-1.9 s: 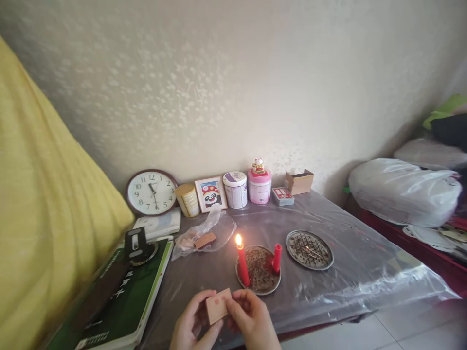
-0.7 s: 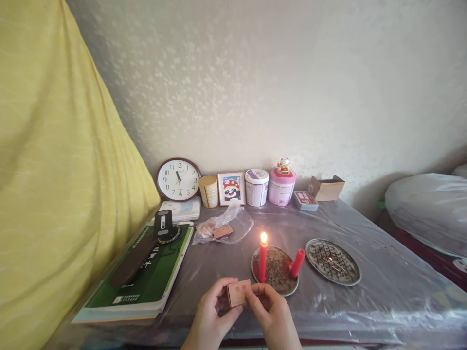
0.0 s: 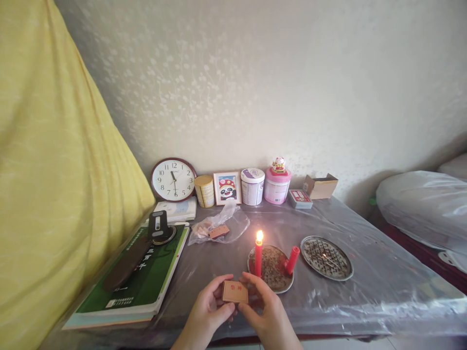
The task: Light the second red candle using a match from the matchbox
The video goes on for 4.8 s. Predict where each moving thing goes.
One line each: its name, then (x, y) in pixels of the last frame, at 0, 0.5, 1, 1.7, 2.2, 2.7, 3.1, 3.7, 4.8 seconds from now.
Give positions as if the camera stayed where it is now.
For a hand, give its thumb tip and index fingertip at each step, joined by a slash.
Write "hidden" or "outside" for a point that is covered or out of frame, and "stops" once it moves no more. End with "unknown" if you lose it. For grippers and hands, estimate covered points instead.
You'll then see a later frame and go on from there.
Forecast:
small brown matchbox: (235, 292) (237, 291) (236, 291) (239, 295) (240, 293) (233, 296) (235, 305) (237, 307) (251, 312)
left hand: (235, 300)/(235, 278) (228, 284)/(229, 295) (227, 283)/(228, 295) (228, 284)/(228, 300) (232, 296)/(231, 274) (241, 308)/(239, 287) (240, 314)/(243, 291) (240, 314)/(248, 296) (252, 329)/(249, 302)
right hand: (243, 303)/(241, 276) (247, 305)/(239, 278) (246, 305)/(240, 279) (244, 312)/(238, 285) (250, 310)/(241, 286) (248, 304)/(238, 295) (244, 302)/(236, 303) (246, 305)/(240, 311) (264, 277)/(259, 282)

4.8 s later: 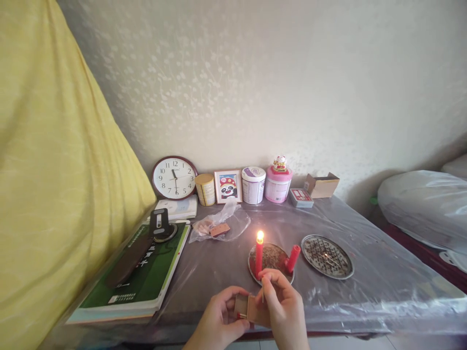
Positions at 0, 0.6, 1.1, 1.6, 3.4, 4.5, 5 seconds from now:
small brown matchbox: (251, 309) (250, 313) (228, 293) (235, 303) hidden (218, 277) (229, 287)
wooden match: (259, 283) (253, 280) (250, 273) (241, 284) hidden (243, 294) (245, 294)
left hand: (252, 325)/(250, 299) (250, 305)/(253, 284) (227, 286)/(233, 271) (236, 291)/(244, 285) unknown
right hand: (264, 275)/(259, 280) (256, 278)/(251, 283) (252, 277)/(248, 274) (244, 288)/(239, 287) unknown

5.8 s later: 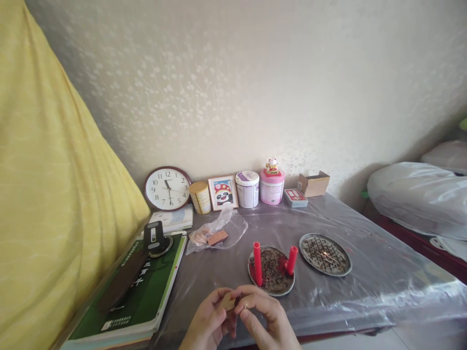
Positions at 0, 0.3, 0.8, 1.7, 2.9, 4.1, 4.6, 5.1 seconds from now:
small brown matchbox: (228, 302) (226, 294) (228, 293) (233, 304) (191, 274) stops
wooden match: (246, 306) (254, 283) (249, 287) (245, 287) (250, 283) (251, 285) (251, 276) (267, 252)
left hand: (221, 308)/(232, 295) (220, 299)/(230, 288) (224, 300)/(233, 287) (230, 323)/(234, 295) (186, 278)/(194, 273) stops
right hand: (244, 311)/(236, 314) (258, 288)/(250, 285) (257, 295)/(251, 291) (253, 296)/(247, 296) (260, 280)/(259, 296) (260, 279)/(260, 293) (262, 273)/(258, 278) (278, 258)/(277, 258)

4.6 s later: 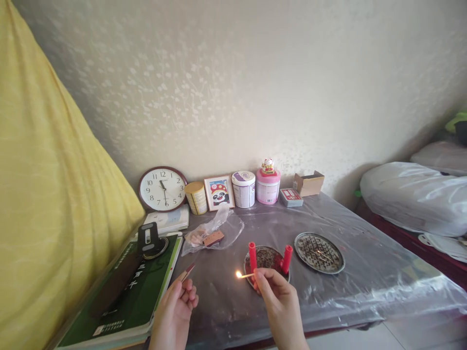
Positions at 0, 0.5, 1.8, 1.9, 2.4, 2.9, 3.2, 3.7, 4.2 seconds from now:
wooden match: (247, 276) (262, 252) (258, 248) (258, 248) (261, 247) (297, 240) (303, 244) (297, 248) (296, 248)
right hand: (257, 273)/(253, 278) (273, 257)/(272, 257) (266, 255)/(267, 255) (267, 255)/(266, 256) (272, 255)/(271, 257) (307, 246)/(304, 249) (312, 251)/(311, 254) (306, 252)/(304, 257) (305, 252)/(303, 256)

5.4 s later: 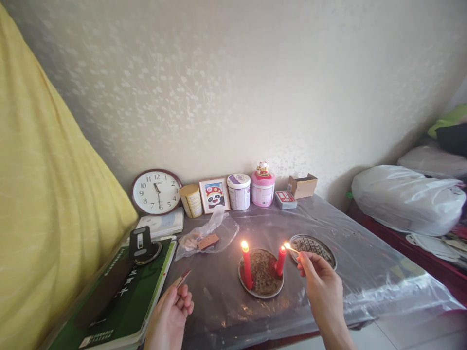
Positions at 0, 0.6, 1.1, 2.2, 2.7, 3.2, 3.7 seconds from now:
wooden match: (293, 250) (399, 246) (329, 256) (319, 257) stops
right hand: (301, 254)/(299, 259) (384, 244)/(370, 257) (354, 246)/(337, 255) (327, 258)/(325, 261) (332, 255)/(331, 257) (329, 264)/(326, 268) (330, 264)/(326, 268)

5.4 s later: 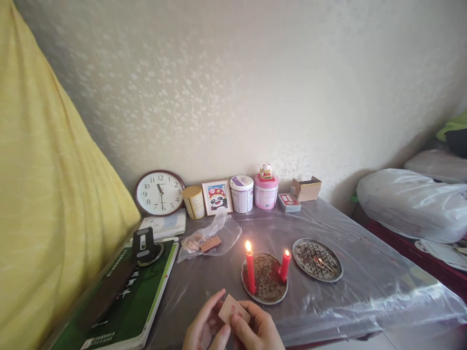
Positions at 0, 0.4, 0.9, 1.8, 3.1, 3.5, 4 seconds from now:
small brown matchbox: (233, 311) (233, 311) (234, 312) (234, 312) (232, 341) (234, 345) (235, 347)
right hand: (232, 314)/(226, 314) (239, 306)/(240, 297) (243, 307)/(244, 293) (241, 328)/(239, 288) (242, 341)/outside (246, 348)/outside (248, 349)/outside

